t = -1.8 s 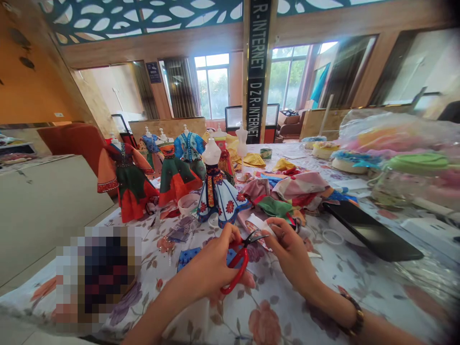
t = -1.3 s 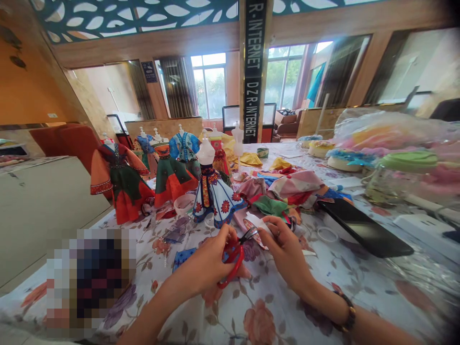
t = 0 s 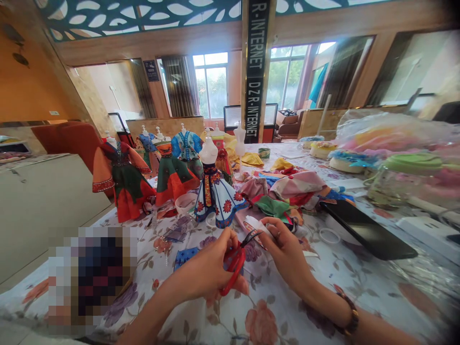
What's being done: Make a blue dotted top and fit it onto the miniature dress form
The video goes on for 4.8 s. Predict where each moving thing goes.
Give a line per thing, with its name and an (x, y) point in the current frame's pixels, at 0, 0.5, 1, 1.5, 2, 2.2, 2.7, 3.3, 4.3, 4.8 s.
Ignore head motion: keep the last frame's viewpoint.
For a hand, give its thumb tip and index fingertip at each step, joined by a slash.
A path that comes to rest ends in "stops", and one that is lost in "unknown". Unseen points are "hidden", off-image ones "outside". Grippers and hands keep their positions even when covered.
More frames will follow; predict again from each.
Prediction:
red-handled scissors: (236, 261) (217, 260) (227, 269) (228, 273) (228, 273) (228, 273) (216, 258) (233, 252) (235, 261) (243, 266)
roll of white double-sided tape: (257, 230) (271, 219) (260, 226) (251, 240) (250, 242) (231, 230) (203, 216) (189, 210) stops
left hand: (243, 285)/(235, 254) (217, 278)/(220, 260) (235, 256)/(232, 253) (246, 243)/(245, 245) (237, 251)/(232, 257) (219, 241)/(215, 246) (190, 230)/(186, 236) (179, 225)/(173, 233) (178, 225)/(173, 233) (181, 227)/(178, 234)
right hand: (259, 231)/(258, 226) (269, 221)/(269, 218) (269, 222)/(261, 215) (261, 239)/(249, 229) (267, 238)/(262, 229) (243, 271)/(245, 282) (216, 278)/(226, 292) (256, 255)/(266, 269) (260, 286)/(240, 279) (250, 273)/(245, 264)

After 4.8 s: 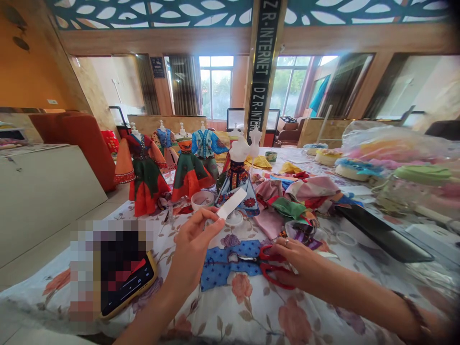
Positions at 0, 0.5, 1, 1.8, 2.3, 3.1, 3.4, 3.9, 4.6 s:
red-handled scissors: (269, 263) (275, 253) (277, 274) (280, 269) (279, 268) (280, 270) (278, 268) (279, 267) (307, 234)
roll of white double-sided tape: (231, 205) (233, 207) (249, 217) (260, 225) (260, 223) (260, 224) (258, 225) (254, 220) (271, 234)
left hand: (223, 219)/(220, 226) (224, 219)/(219, 226) (237, 230)/(232, 235) (245, 239)/(240, 243) (244, 239)/(239, 243) (246, 237)/(241, 240) (245, 236)/(240, 240) (240, 231)/(235, 233) (269, 255)/(267, 277)
right hand: (276, 270)/(270, 261) (279, 258)/(275, 264) (276, 282)/(274, 287) (277, 277)/(271, 283) (278, 276)/(275, 282) (278, 277)/(278, 285) (278, 278)/(261, 277) (279, 274)/(269, 282) (283, 236)/(287, 231)

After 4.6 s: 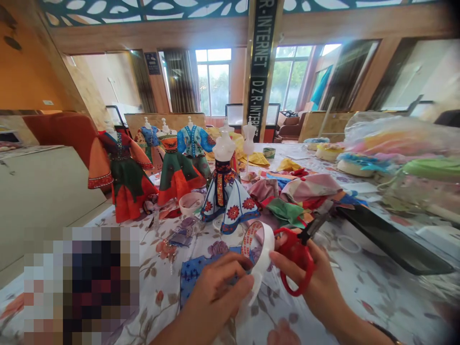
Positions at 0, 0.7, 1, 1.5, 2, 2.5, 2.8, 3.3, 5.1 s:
red-handled scissors: (300, 249) (306, 241) (284, 246) (276, 251) (274, 301) (263, 300) (263, 299) hidden (265, 299)
roll of white double-sided tape: (258, 247) (268, 232) (250, 254) (246, 252) (218, 239) (210, 236) (215, 238) (216, 236) (215, 234)
left hand: (254, 275)/(251, 301) (235, 251)/(241, 257) (246, 264)/(256, 264) (246, 260)/(256, 257) (221, 240)/(229, 229) (214, 235)/(219, 219) (219, 241)/(225, 226) (228, 254)/(230, 221) (231, 263)/(233, 224)
right hand: (271, 250)/(278, 243) (279, 238)/(289, 232) (262, 252)/(268, 245) (254, 258)/(262, 249) (263, 326)/(269, 314) (264, 326)/(256, 320) (261, 321)/(254, 319) unknown

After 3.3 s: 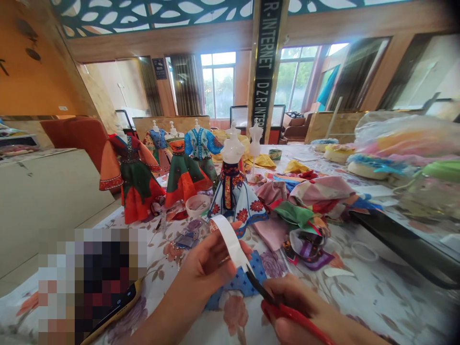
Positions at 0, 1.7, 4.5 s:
roll of white double-sided tape: (226, 240) (225, 238) (216, 236)
left hand: (239, 259)/(240, 225) (243, 269)/(243, 228) (238, 263)/(233, 223)

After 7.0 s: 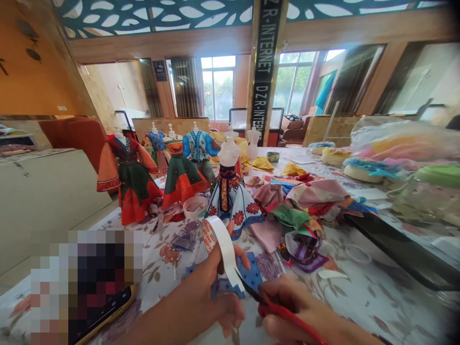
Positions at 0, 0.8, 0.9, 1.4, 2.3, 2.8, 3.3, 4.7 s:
red-handled scissors: (269, 307) (265, 304) (268, 301) (313, 257) (268, 304) (280, 330) (281, 314) (271, 289)
roll of white double-sided tape: (218, 242) (219, 239) (219, 240) (222, 243) (193, 224) (220, 251) (230, 245) (230, 245)
blue dotted fabric piece: (226, 277) (226, 277) (226, 277) (226, 277) (221, 281) (229, 300) (236, 305) (236, 305)
narrow white tape strip: hidden hidden hidden hidden (250, 285) (262, 325) (263, 312) (246, 280)
left hand: (238, 293)/(246, 260) (225, 245)/(227, 226) (226, 245)/(229, 226) (216, 242)/(211, 223) (193, 237)/(193, 241) (206, 260)/(216, 275) (227, 259)/(235, 265) (236, 260)/(237, 269)
right hand: (261, 330)/(277, 326) (257, 314)/(259, 313) (260, 313)/(262, 305) (301, 241)/(297, 264) (265, 326)/(253, 295) outside/(271, 328) (272, 323)/(269, 305) (267, 286)/(268, 278)

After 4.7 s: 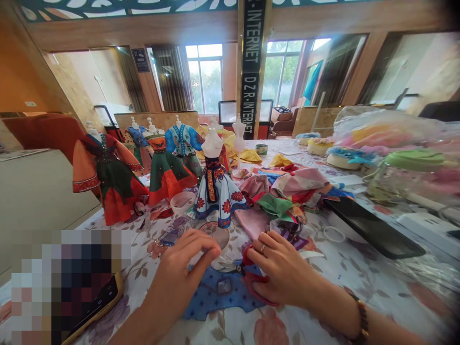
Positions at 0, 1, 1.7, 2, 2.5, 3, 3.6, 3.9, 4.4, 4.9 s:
red-handled scissors: (253, 274) (271, 234) stops
blue dotted fabric piece: (219, 291) (219, 291) (219, 291) (231, 286) (228, 277) (228, 274) (227, 276) stops
narrow white tape strip: (229, 268) (237, 253) (243, 259) (252, 269) (252, 297) (252, 296) (253, 298) stops
left hand: (218, 250)/(219, 259) (222, 247)/(227, 255) (230, 255)/(236, 261) (237, 277)/(245, 274) (241, 290)/(251, 289) (239, 285)/(254, 282) (237, 289)/(254, 281) (237, 288)/(254, 281) (241, 287)/(255, 281) (248, 296)/(251, 286)
right hand: (250, 272)/(251, 264) (258, 236)/(252, 239) (252, 253)/(260, 263) (259, 261)/(270, 271) (259, 289)/(267, 296) (262, 291)/(270, 298) (262, 291)/(267, 297) (263, 291)/(268, 297) (264, 290)/(270, 298) (266, 290)/(270, 300)

